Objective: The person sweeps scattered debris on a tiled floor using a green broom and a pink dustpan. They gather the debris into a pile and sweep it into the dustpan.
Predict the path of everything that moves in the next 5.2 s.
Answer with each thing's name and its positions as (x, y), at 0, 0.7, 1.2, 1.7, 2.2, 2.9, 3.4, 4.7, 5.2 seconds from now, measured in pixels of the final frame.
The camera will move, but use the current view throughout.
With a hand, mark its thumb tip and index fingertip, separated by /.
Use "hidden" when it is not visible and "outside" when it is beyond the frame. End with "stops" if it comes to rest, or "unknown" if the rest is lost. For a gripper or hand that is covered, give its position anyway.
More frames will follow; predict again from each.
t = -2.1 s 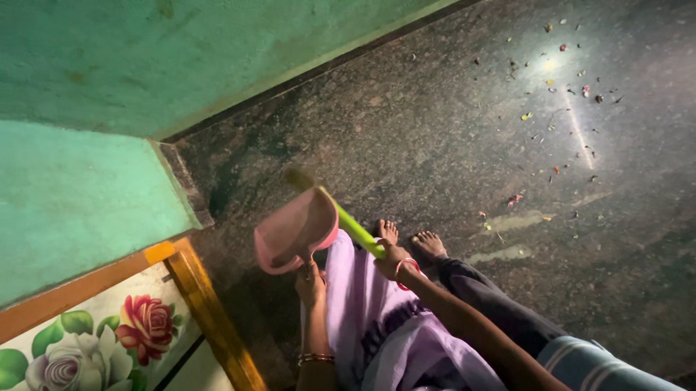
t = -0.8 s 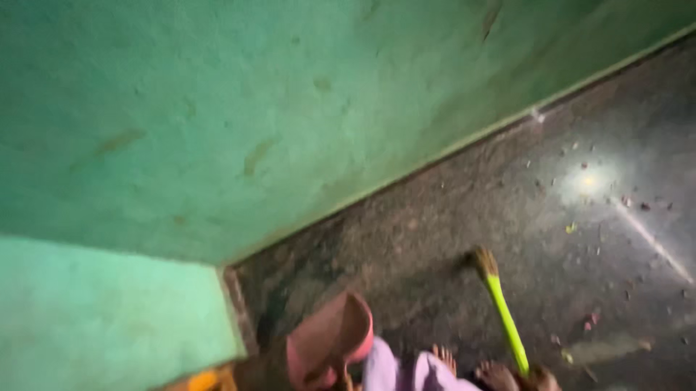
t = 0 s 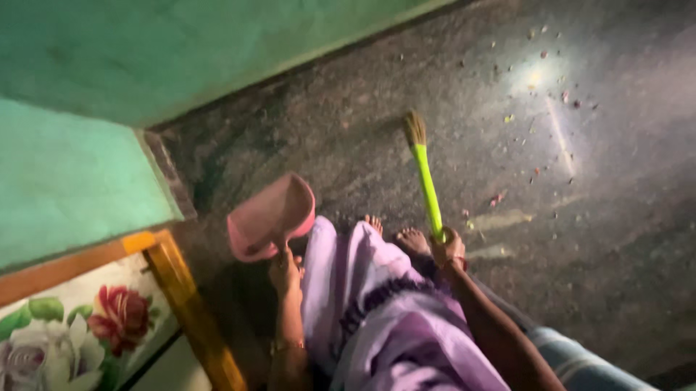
green-handled broom: (424, 174) (415, 169) (408, 177) (345, 233) (436, 154) (330, 148) (453, 114) (363, 132) (494, 116)
pink dustpan: (272, 219) (262, 220) (269, 231) (303, 215) (310, 201) (302, 182) (293, 174) (311, 159) (338, 156)
left hand: (283, 241)/(292, 248) (289, 249)/(291, 251) (285, 257)/(293, 264) (314, 244)/(318, 249) (314, 227)/(314, 234) (300, 206)/(302, 213) (290, 197)/(293, 201) (303, 185)/(306, 189) (331, 181)/(330, 184)
right hand: (430, 234)/(442, 227) (431, 234)/(446, 225) (417, 241)/(430, 230) (369, 261)/(368, 246) (433, 221)/(446, 215) (360, 203)/(363, 195) (422, 169)/(426, 175) (382, 190)/(388, 181) (465, 165)/(476, 167)

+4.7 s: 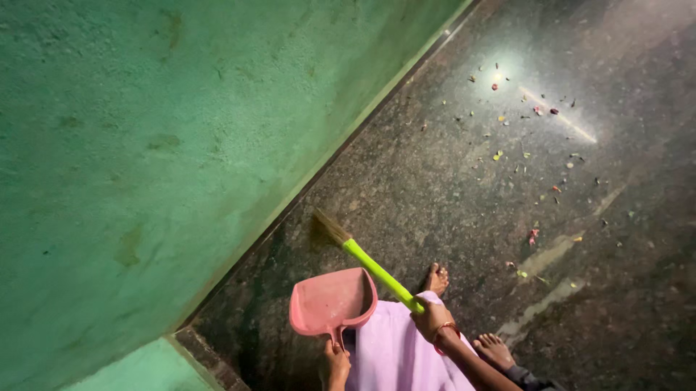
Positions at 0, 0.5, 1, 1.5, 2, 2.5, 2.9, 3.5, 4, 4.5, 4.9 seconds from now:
green-handled broom: (368, 261) (483, 184) (404, 214) (473, 169) (450, 167) (427, 189) (482, 151) (459, 134) (451, 188) (447, 189) (447, 196)
pink dustpan: (333, 303) (356, 289) (366, 264) (370, 279) (379, 255) (384, 261) (381, 241) (372, 254) (382, 235) (372, 207) (386, 228)
left hand: (337, 336)/(341, 336) (361, 321)/(362, 322) (374, 303)/(372, 306) (371, 315)/(372, 319) (380, 289)/(383, 295) (386, 284)/(389, 290) (383, 275)/(386, 280) (377, 288)/(378, 287) (379, 266)/(381, 271) (368, 239)/(367, 241) (379, 257)/(378, 253)
right hand: (415, 312)/(416, 297) (484, 245)/(495, 240) (447, 264)/(448, 251) (487, 241)/(494, 226) (471, 223)/(473, 216) (468, 243)/(470, 229) (483, 212)/(493, 200) (465, 190)/(473, 185) (469, 258)/(478, 248) (454, 264)/(466, 253) (455, 268)/(471, 253)

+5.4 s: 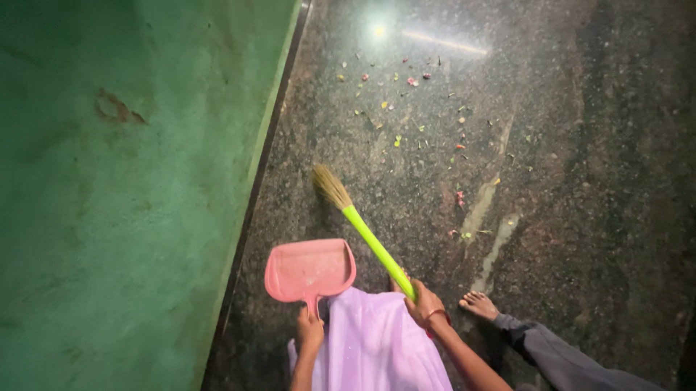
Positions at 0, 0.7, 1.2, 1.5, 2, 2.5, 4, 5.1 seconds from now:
green-handled broom: (363, 230) (340, 227) (362, 164) (341, 181) (341, 156) (373, 247) (462, 205) (484, 133)
pink dustpan: (310, 272) (319, 279) (300, 282) (305, 279) (301, 285) (326, 299) (362, 182) (363, 185)
bits of petal and leaf debris: (413, 113) (413, 113) (413, 113) (413, 113) (413, 113) (413, 113) (413, 113) (445, 84)
left hand: (313, 307)/(315, 310) (321, 314)/(323, 316) (301, 315)/(300, 311) (305, 312)/(307, 313) (300, 317)/(297, 316) (314, 316)/(313, 309) (358, 203)/(360, 219) (360, 212)/(365, 218)
right hand: (405, 298)/(413, 280) (392, 306)/(400, 298) (387, 227)/(394, 219) (381, 257)/(389, 237) (369, 216)/(375, 203) (417, 303)/(419, 291) (486, 270)/(490, 257) (491, 208)/(501, 193)

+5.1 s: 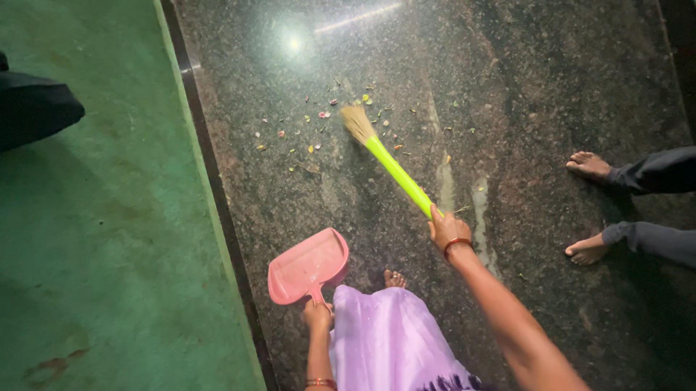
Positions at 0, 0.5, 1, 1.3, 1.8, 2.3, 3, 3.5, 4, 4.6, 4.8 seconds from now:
green-handled broom: (388, 162) (358, 222) (349, 198) (344, 251) (333, 200) (331, 203) (325, 219) (314, 207) (329, 164) (293, 209) (314, 168)
pink dustpan: (309, 266) (293, 253) (274, 252) (270, 251) (276, 258) (269, 254) (255, 256) (256, 251) (240, 245) (231, 241) (231, 249)
bits of petal and leaf debris: (339, 125) (338, 124) (327, 121) (326, 118) (327, 120) (332, 113) (332, 113) (332, 113) (332, 106) (325, 101) (326, 99)
left hand: (318, 293)/(326, 295) (302, 276)/(315, 286) (282, 271)/(293, 278) (279, 276)/(289, 284) (283, 280)/(295, 288) (278, 280)/(286, 284) (265, 280)/(275, 287) (265, 274)/(274, 279) (251, 267)/(259, 274) (241, 264)/(253, 272) (241, 257)/(254, 271)
right hand: (430, 227)/(432, 208) (412, 267)/(406, 250) (407, 263)/(407, 242) (394, 289)/(392, 272) (390, 265)/(391, 245) (380, 261)/(383, 244) (379, 273)/(380, 255) (372, 270)/(374, 250) (367, 243)/(373, 226) (344, 265)/(348, 250) (344, 239)/(353, 223)

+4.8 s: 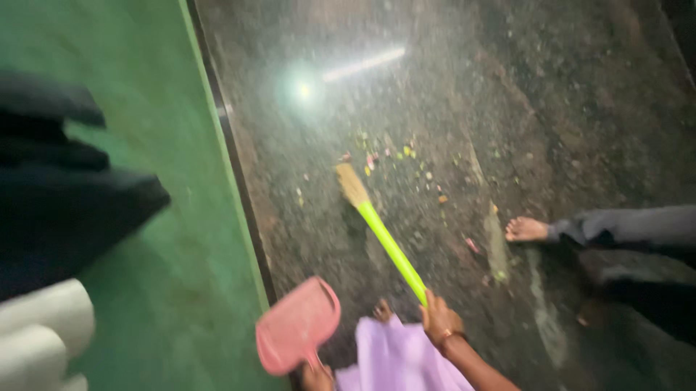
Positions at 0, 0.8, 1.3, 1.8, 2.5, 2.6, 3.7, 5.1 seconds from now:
green-handled broom: (381, 231) (373, 232) (336, 269) (364, 213) (412, 191) (397, 208) (413, 278) (422, 272)
pink dustpan: (298, 326) (300, 321) (302, 317) (314, 306) (320, 297) (323, 292) (331, 283) (336, 281)
bits of petal and leaf debris: (391, 161) (392, 166) (391, 156) (391, 156) (398, 149) (395, 142) stops
right hand: (422, 310)/(428, 291) (422, 266)/(429, 245) (395, 310)/(386, 296) (418, 291)/(420, 275) (460, 270)/(463, 255) (459, 290)/(460, 273) (492, 347)/(482, 324) (496, 354)/(497, 334)

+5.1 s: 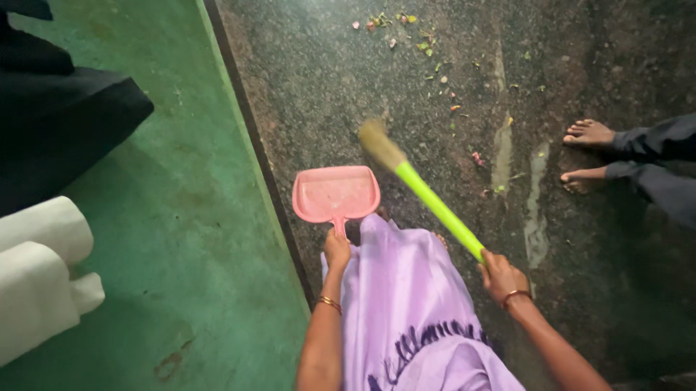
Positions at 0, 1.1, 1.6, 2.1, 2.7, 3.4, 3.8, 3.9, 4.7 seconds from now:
green-handled broom: (421, 189) (484, 133) (540, 261) (495, 251) (474, 207) (434, 231) (457, 216) (470, 261) (455, 272)
pink dustpan: (336, 194) (349, 198) (397, 173) (423, 152) (391, 138) (424, 153) (409, 159) (407, 160) (422, 164)
left hand: (339, 230)/(338, 228) (356, 236)/(355, 231) (391, 210)/(389, 210) (398, 190)/(397, 194) (367, 172)/(368, 173) (395, 184)/(395, 183) (381, 191)/(379, 193) (379, 192)/(377, 195) (391, 198)/(391, 197)
right hand: (480, 265)/(484, 249) (517, 215)/(528, 203) (528, 319)/(517, 317) (463, 273)/(455, 280) (425, 278)/(439, 280) (397, 288)/(406, 291) (412, 291)/(428, 289) (416, 317)/(430, 318) (407, 330)/(419, 331)

